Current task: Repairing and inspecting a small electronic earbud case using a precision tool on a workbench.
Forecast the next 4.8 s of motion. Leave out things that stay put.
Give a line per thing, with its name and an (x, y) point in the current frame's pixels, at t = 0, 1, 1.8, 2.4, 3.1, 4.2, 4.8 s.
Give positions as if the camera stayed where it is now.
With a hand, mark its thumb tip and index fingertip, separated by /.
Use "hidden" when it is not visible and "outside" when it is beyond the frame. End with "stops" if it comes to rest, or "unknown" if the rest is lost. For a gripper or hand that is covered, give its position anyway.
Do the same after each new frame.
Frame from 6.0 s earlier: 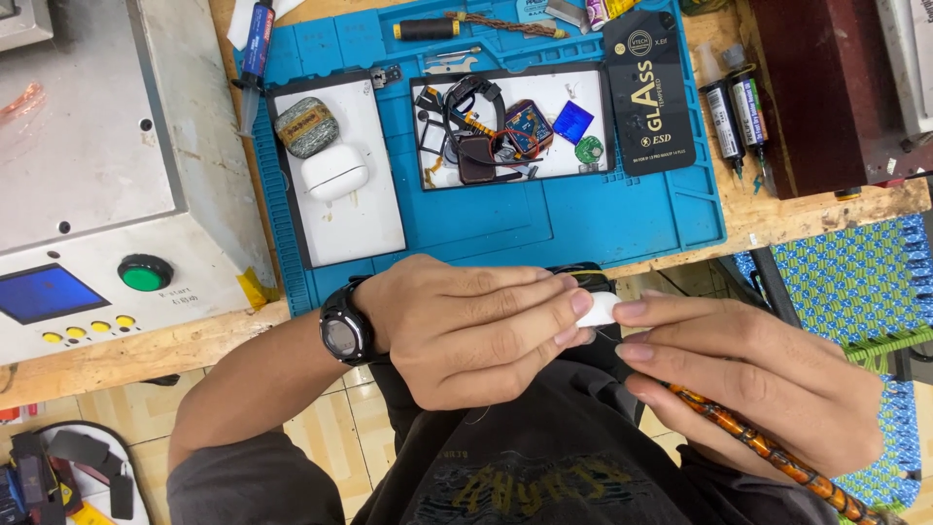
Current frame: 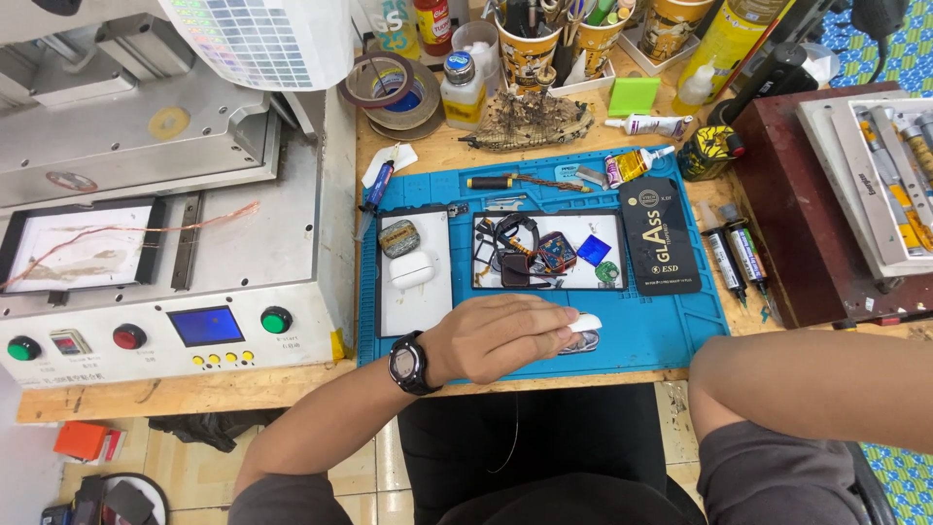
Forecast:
white earbud case with exposed internals and yellow band: (580, 328) (581, 342) (590, 341) (586, 371) (629, 511) (644, 512) (648, 513)
precision knife with orange patterned handle: hidden hidden hidden (917, 467) outside outside outside
left hand: (569, 345)/(576, 336) (570, 353)/(573, 347) (584, 353)/(584, 349) (581, 392)/(576, 380) outside outside outside

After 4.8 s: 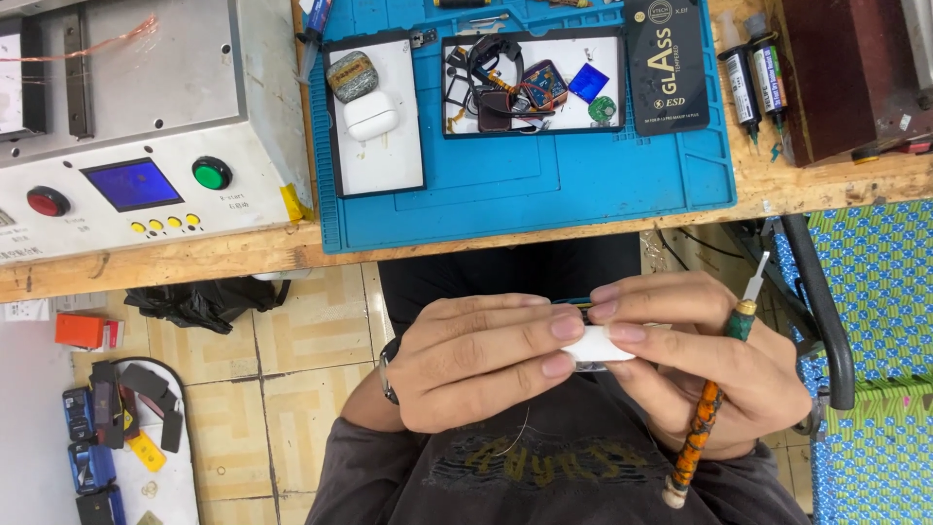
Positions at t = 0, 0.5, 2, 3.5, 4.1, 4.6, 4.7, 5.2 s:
white earbud case with exposed internals and yellow band: (593, 344) (595, 361) (585, 369) (572, 359) (572, 344) (567, 333) (569, 333) (561, 329)
precision knife with orange patterned handle: (717, 385) (712, 409) (690, 414) (833, 308) (762, 187) (721, 159) (721, 160) (723, 457)
left hand: (557, 369)/(568, 356) (556, 392)/(566, 373) (551, 401)/(554, 385) (555, 379)/(542, 373) (551, 372)/(543, 353) (543, 366)/(537, 349) (543, 366)/(538, 349) (545, 352)/(533, 350)
right hand: (604, 355)/(619, 329) (592, 376)/(615, 344) (584, 387)/(610, 354) (851, 239)/(789, 220) (727, 140)/(722, 142) (677, 124)/(678, 122) (676, 124)/(675, 121) (707, 451)/(718, 418)

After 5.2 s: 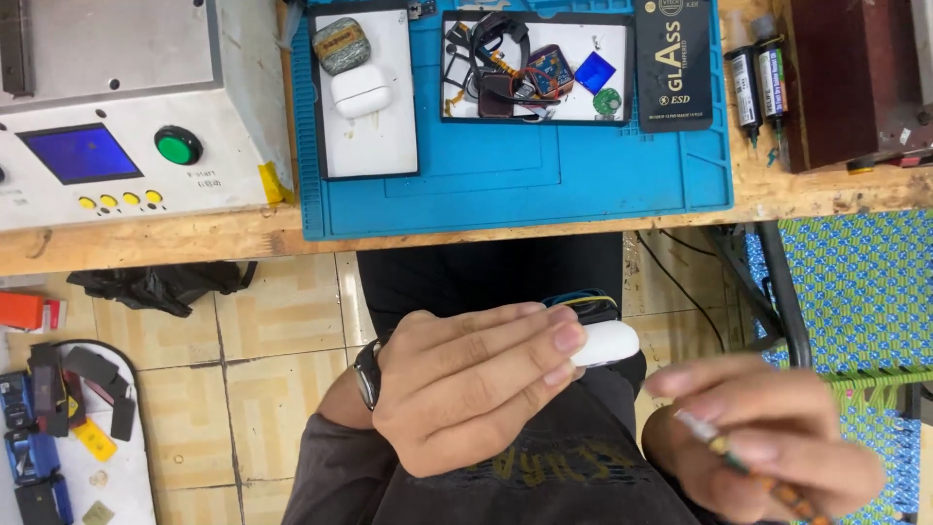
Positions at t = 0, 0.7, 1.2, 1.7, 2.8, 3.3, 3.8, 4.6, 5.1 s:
white earbud case with exposed internals and yellow band: (598, 340) (593, 384) (593, 380) (589, 372) (593, 378) (595, 382) stops
precision knife with orange patterned handle: (758, 475) (650, 500) (649, 499) (649, 491) (659, 499) (657, 499) (656, 500) (649, 501) (701, 501)
left hand: (579, 364)/(566, 361) (554, 421)/(561, 408) (553, 417)/(559, 406) (541, 411)/(552, 397) (565, 415)/(555, 403) (567, 412)/(557, 408) (561, 413)/(563, 403) (549, 419)/(561, 409) (564, 413)/(565, 408)
right hand: (742, 470)/(751, 435) (602, 475)/(625, 453) (601, 470)/(621, 449) (606, 459)/(624, 441) (608, 460)/(633, 441) (612, 463)/(630, 443) (609, 459)/(628, 445) (605, 470)/(619, 452) outside/(699, 483)

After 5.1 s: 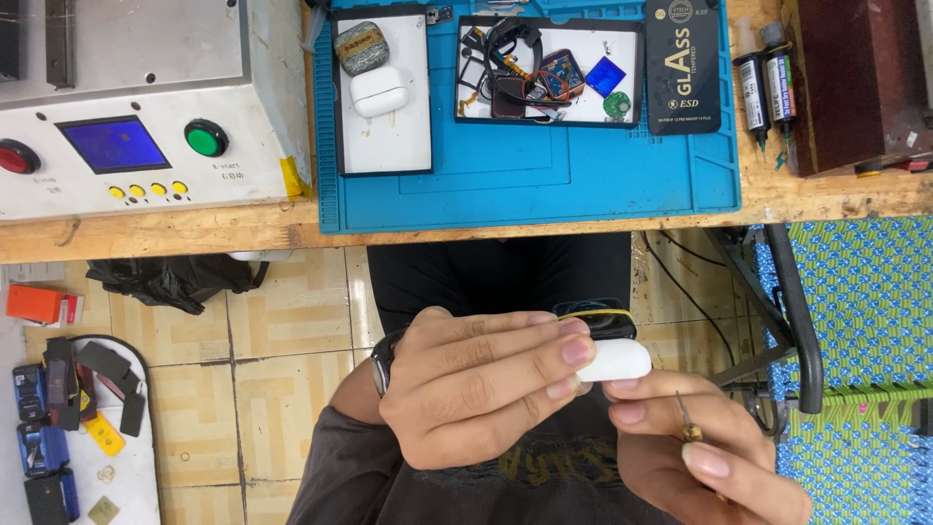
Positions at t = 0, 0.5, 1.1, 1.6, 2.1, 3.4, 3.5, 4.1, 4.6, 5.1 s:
white earbud case with exposed internals and yellow band: (606, 356) (604, 352) (579, 292) (606, 299) (611, 294) (609, 315) (610, 315) (609, 302) (612, 302) (605, 294)
precision knife with orange patterned handle: (709, 474) (701, 451) (749, 359) (715, 341) (706, 347) (725, 351) (727, 350) (791, 308) (765, 189) (748, 164)
left hand: (575, 381)/(575, 376) (572, 377)/(574, 371) (556, 323)/(545, 301) (581, 325)/(580, 308) (590, 327)/(591, 306) (582, 350)/(584, 317) (582, 348)/(585, 317) (583, 334)/(584, 302) (592, 325)/(587, 300) (585, 319)/(580, 295)
right hand: (713, 516)/(706, 456) (725, 520)/(681, 446) (771, 337)/(725, 264) (616, 317)/(649, 280) (604, 306)/(620, 276) (617, 327)/(627, 302) (616, 326)/(628, 302) (744, 314)/(771, 225) (725, 139)/(726, 129) (713, 120)/(705, 122)

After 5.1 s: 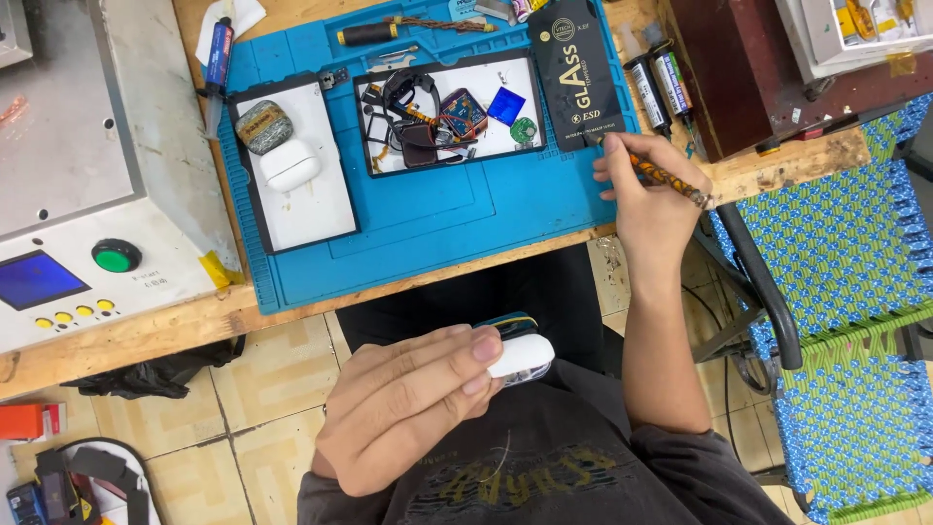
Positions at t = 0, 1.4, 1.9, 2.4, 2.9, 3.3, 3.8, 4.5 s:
white earbud case with exposed internals and yellow band: (516, 354) (518, 368) (515, 368) (517, 371) (518, 376) stops
precision knife with orange patterned handle: (653, 171) (627, 479) (622, 469) (636, 459) (633, 462) (630, 463) (630, 463) (663, 463)
left hand: (504, 380)/(488, 363) (505, 402)/(495, 394) (507, 399)/(492, 396) (507, 402)/(492, 394) (504, 407)/(494, 400) stops
right hand: (611, 137)/(606, 138) (574, 467)/(578, 434) (582, 459)/(583, 419) (601, 451)/(595, 417) (594, 449)/(591, 419) (593, 453)/(591, 421) (600, 457)/(593, 422) (685, 479)/(649, 429)

